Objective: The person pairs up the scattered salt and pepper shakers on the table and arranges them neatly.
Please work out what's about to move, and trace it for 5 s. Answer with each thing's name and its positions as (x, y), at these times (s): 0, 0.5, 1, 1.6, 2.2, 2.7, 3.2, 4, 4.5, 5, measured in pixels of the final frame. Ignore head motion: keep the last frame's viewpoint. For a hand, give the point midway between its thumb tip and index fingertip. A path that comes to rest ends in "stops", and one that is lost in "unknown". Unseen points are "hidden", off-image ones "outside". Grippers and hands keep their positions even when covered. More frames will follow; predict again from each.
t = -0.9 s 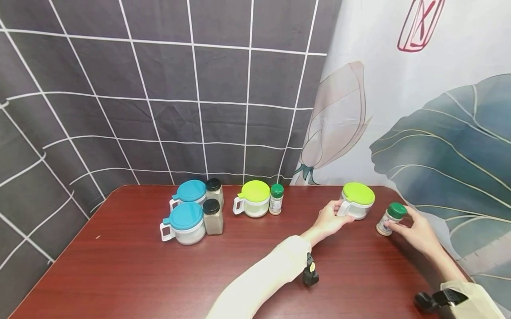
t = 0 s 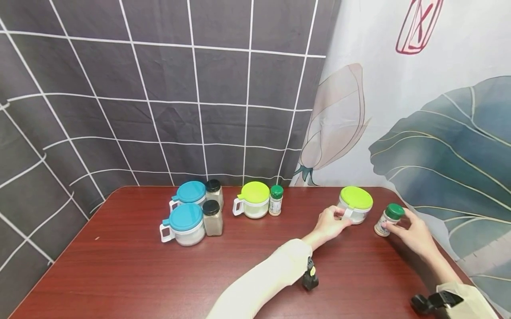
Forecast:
white seasoning pot with lime-green lid: (354, 205) (352, 208) (350, 209) (348, 211) (344, 212) (339, 214) (331, 217) (310, 220) (298, 222) (288, 222)
small shaker with green cap: (389, 220) (388, 220) (387, 220) (387, 219) (380, 218) (375, 217) (369, 217) (353, 218) (341, 218) (331, 217)
left hand: (353, 219) (347, 215) (342, 211) (338, 210) (333, 210) (327, 213) (317, 216) (297, 221) (285, 224) (274, 225)
right hand: (394, 219) (393, 219) (393, 218) (392, 218) (386, 216) (380, 215) (373, 215) (356, 217) (344, 216) (334, 215)

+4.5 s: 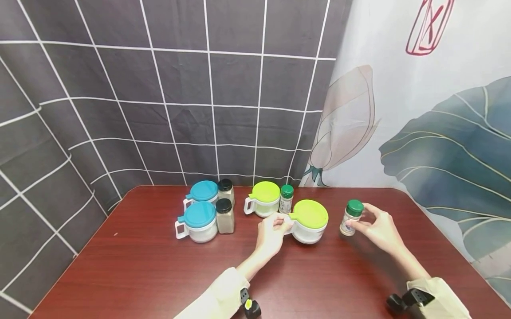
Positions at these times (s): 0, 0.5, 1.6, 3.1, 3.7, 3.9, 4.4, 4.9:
white seasoning pot with lime-green lid: (308, 221) (299, 220) (281, 220) (270, 222) stops
small shaker with green cap: (351, 217) (341, 216) (321, 217) (300, 218) (297, 220) stops
left hand: (295, 223) (285, 223) (268, 223) (257, 226) stops
right hand: (355, 216) (344, 214) (322, 215) (301, 217) (298, 219) stops

